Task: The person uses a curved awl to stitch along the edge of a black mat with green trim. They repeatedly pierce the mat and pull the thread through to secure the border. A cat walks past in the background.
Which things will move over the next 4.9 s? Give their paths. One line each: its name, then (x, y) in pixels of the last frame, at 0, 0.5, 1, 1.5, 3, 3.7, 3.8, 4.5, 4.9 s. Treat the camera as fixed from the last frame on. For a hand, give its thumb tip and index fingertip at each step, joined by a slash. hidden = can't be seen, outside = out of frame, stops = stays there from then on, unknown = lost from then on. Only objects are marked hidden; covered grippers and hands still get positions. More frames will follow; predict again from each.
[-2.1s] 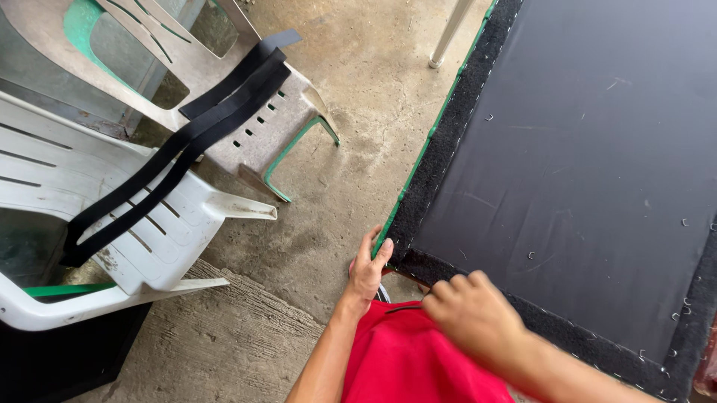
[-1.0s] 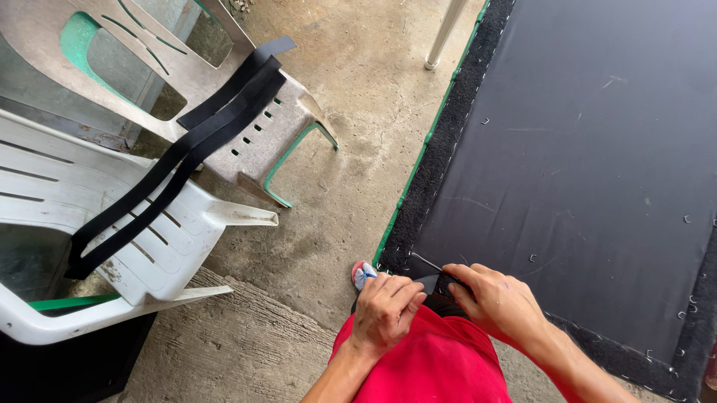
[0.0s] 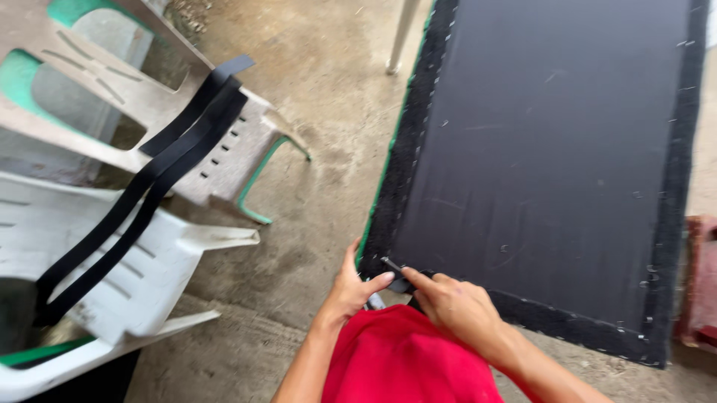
curved metal awl with black handle: (408, 276) (409, 281) (409, 283) (408, 282) (400, 283) (430, 292) (432, 288) (417, 271) (409, 269)
left hand: (390, 277)/(362, 236) (391, 277)/(363, 234) (390, 277)/(364, 232) (388, 277)/(364, 233) (356, 251)/(361, 231) (368, 242)/(361, 224) (374, 244)/(361, 222) (394, 260)/(365, 212) (392, 266)/(374, 219)
right hand: (417, 296)/(406, 267) (422, 305)/(408, 274) (429, 314)/(410, 274) (429, 314)/(410, 273) (416, 309)/(400, 276) (432, 310)/(434, 291) (434, 305)/(435, 286) (422, 291)/(415, 265) (421, 300)/(410, 264)

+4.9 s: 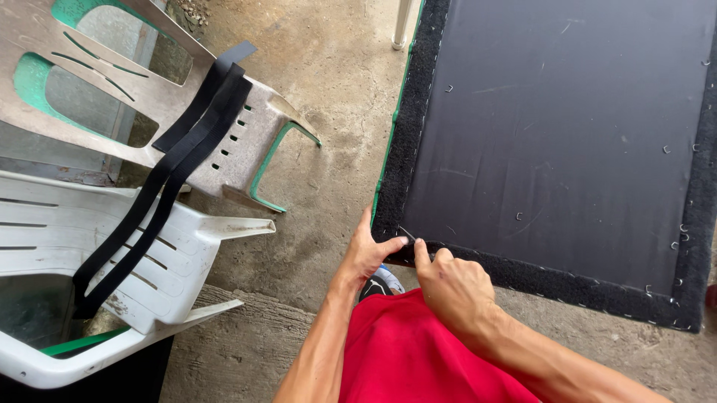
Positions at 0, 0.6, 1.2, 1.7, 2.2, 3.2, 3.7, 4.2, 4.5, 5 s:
curved metal awl with black handle: (422, 245) (416, 243) (430, 219) (404, 201) (405, 226) (403, 225) (411, 241) (433, 219) (429, 227) (429, 229)
left hand: (405, 243)/(384, 198) (369, 214)/(368, 194) (371, 211)/(369, 194) (363, 212)/(373, 196) (395, 220)/(378, 196) (393, 217)/(393, 209) (376, 213)/(376, 194) (402, 217)/(374, 184) stops
right hand: (436, 274)/(423, 240) (422, 264)/(419, 239) (426, 227)/(440, 220) (402, 205)/(428, 201) (418, 246)/(403, 222) (414, 243)/(401, 224) (412, 231)/(392, 231) (444, 238)/(435, 212) (439, 247)/(431, 222) (440, 246)/(430, 222)

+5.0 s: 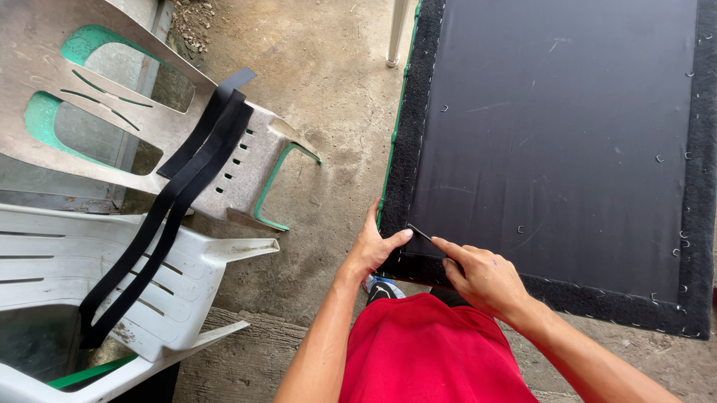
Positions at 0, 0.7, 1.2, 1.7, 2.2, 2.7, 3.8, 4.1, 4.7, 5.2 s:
curved metal awl with black handle: (436, 243) (434, 242) (429, 236) (428, 243) (430, 243) (431, 239) (439, 240) (430, 242) (402, 228) (404, 230)
left hand: (411, 233)/(380, 196) (412, 238)/(389, 201) (382, 208)/(380, 202) (370, 205)/(380, 200) (365, 209)/(387, 202) (373, 206)/(378, 205) (368, 202)/(384, 196) (379, 207)/(388, 200) (398, 221)/(388, 198) (398, 220)/(389, 198)
right hand: (447, 260)/(436, 236) (445, 268)/(431, 238) (445, 259)/(428, 232) (438, 263)/(428, 237) (441, 266)/(431, 238) (437, 258)/(427, 232) (443, 229)/(434, 242) (435, 260)/(431, 236) (412, 250)/(405, 222) (415, 256)/(409, 225)

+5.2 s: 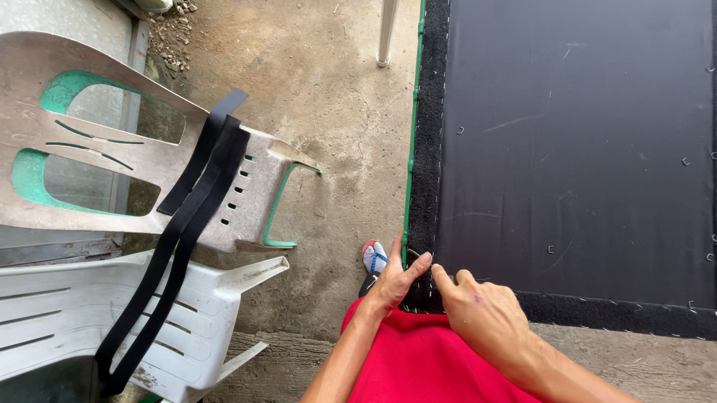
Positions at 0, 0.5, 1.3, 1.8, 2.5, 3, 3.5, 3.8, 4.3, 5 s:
curved metal awl with black handle: (436, 268) (435, 265) (435, 273) (458, 256) (463, 253) (453, 258) (454, 251) (451, 251) (435, 255) (468, 254)
left hand: (428, 256)/(410, 225) (427, 254)/(410, 229) (424, 257)/(409, 231) (417, 254)/(393, 221) (435, 245)/(399, 202) (435, 243)/(401, 201) (438, 243)/(413, 206) (433, 246)/(405, 203) (413, 241)/(387, 209) (385, 215)/(401, 201)
right hand: (452, 295)/(440, 261) (444, 277)/(436, 262) (436, 284)/(444, 263) (464, 272)/(463, 253) (470, 273)/(463, 247) (462, 288)/(455, 250) (475, 286)/(454, 244) (460, 269)/(447, 243) (444, 271)/(429, 250) (458, 262)/(476, 249)

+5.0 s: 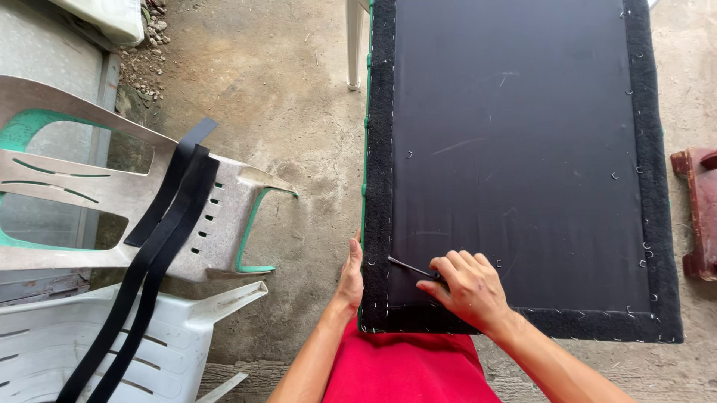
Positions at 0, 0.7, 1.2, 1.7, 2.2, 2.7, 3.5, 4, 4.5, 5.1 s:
curved metal awl with black handle: (430, 274) (429, 271) (413, 274) (405, 265) (405, 264) (392, 254) (403, 265) (396, 267) (405, 273) (407, 266)
left hand: (349, 239)/(368, 222) (354, 239)/(362, 223) (397, 258)/(373, 226) (397, 252)/(376, 226) (396, 250)/(374, 223) (384, 241)/(374, 228) (396, 247)/(382, 231) (391, 242)/(381, 231) (391, 243)/(379, 232) (394, 255)/(376, 231)
right hand: (421, 283)/(438, 269) (424, 277)/(436, 269) (420, 284)/(413, 256) (412, 288)/(407, 259) (416, 291)/(408, 258) (396, 276)/(389, 252) (411, 290)/(405, 260) (398, 283)/(393, 255) (412, 272)/(397, 263) (411, 267)/(410, 269)

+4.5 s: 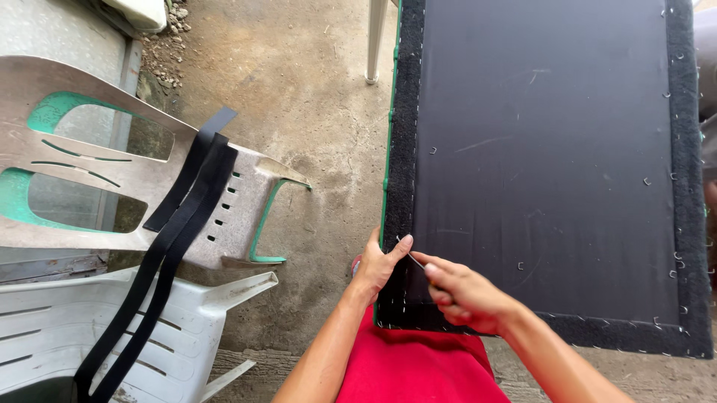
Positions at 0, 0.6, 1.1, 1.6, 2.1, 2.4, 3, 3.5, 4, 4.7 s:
curved metal awl with black handle: (425, 268) (426, 261) (421, 270) (419, 255) (417, 253) (418, 254) (416, 252) (429, 245) (430, 251) (434, 245)
left hand: (411, 237)/(398, 226) (414, 249)/(395, 225) (391, 239)/(395, 227) (404, 240)/(397, 221) (403, 240)/(397, 221) (403, 239)/(398, 223) (400, 239)/(395, 223) (359, 231)/(392, 222) (365, 235)/(399, 228) (407, 243)/(397, 232)
right hand: (432, 267)/(416, 258) (431, 262)/(428, 264) (426, 286)/(424, 257) (429, 275)/(418, 247) (441, 282)/(419, 245) (439, 282)/(419, 245) (424, 273)/(416, 248) (428, 254)/(439, 240) (430, 248)/(442, 254) (432, 257)/(442, 238)

